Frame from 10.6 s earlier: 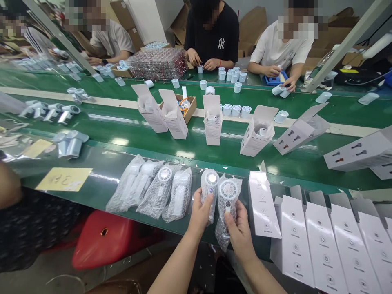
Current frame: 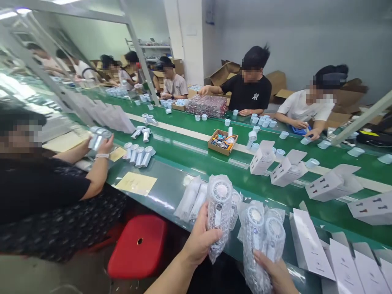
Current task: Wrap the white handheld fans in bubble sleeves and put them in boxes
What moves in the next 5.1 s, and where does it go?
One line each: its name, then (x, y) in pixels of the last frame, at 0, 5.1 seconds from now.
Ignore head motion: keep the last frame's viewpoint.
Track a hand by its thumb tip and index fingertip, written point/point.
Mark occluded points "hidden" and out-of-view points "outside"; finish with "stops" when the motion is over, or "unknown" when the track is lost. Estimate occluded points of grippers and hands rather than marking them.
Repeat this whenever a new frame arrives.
left hand: (223, 233)/(217, 198) outside

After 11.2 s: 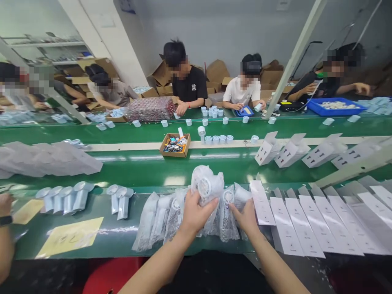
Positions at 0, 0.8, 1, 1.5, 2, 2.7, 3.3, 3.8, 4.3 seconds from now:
bubble-wrapped white handheld fan: (203, 194) (216, 207) (220, 210) (216, 216) (216, 221) (210, 222) (176, 217) (161, 221) (165, 224)
bubble-wrapped white handheld fan: hidden (234, 217) (237, 218) (237, 221) (240, 221) (229, 219) (188, 219) (165, 222) (177, 221)
left hand: (213, 200)/(209, 190) (223, 202)/(222, 198) (225, 214)/(218, 194) (214, 207)/(212, 197) (209, 211)/(211, 201) (225, 245)/(201, 207) (171, 228)/(165, 207) (153, 221)/(155, 218) (115, 203)/(112, 207)
right hand: (234, 203)/(249, 195) (223, 217)/(223, 197) (230, 222)/(225, 201) (237, 221)/(233, 205) (239, 220)/(235, 204) (223, 232)/(218, 209) (181, 220)/(186, 203) (158, 220)/(171, 205) (171, 216)/(192, 200)

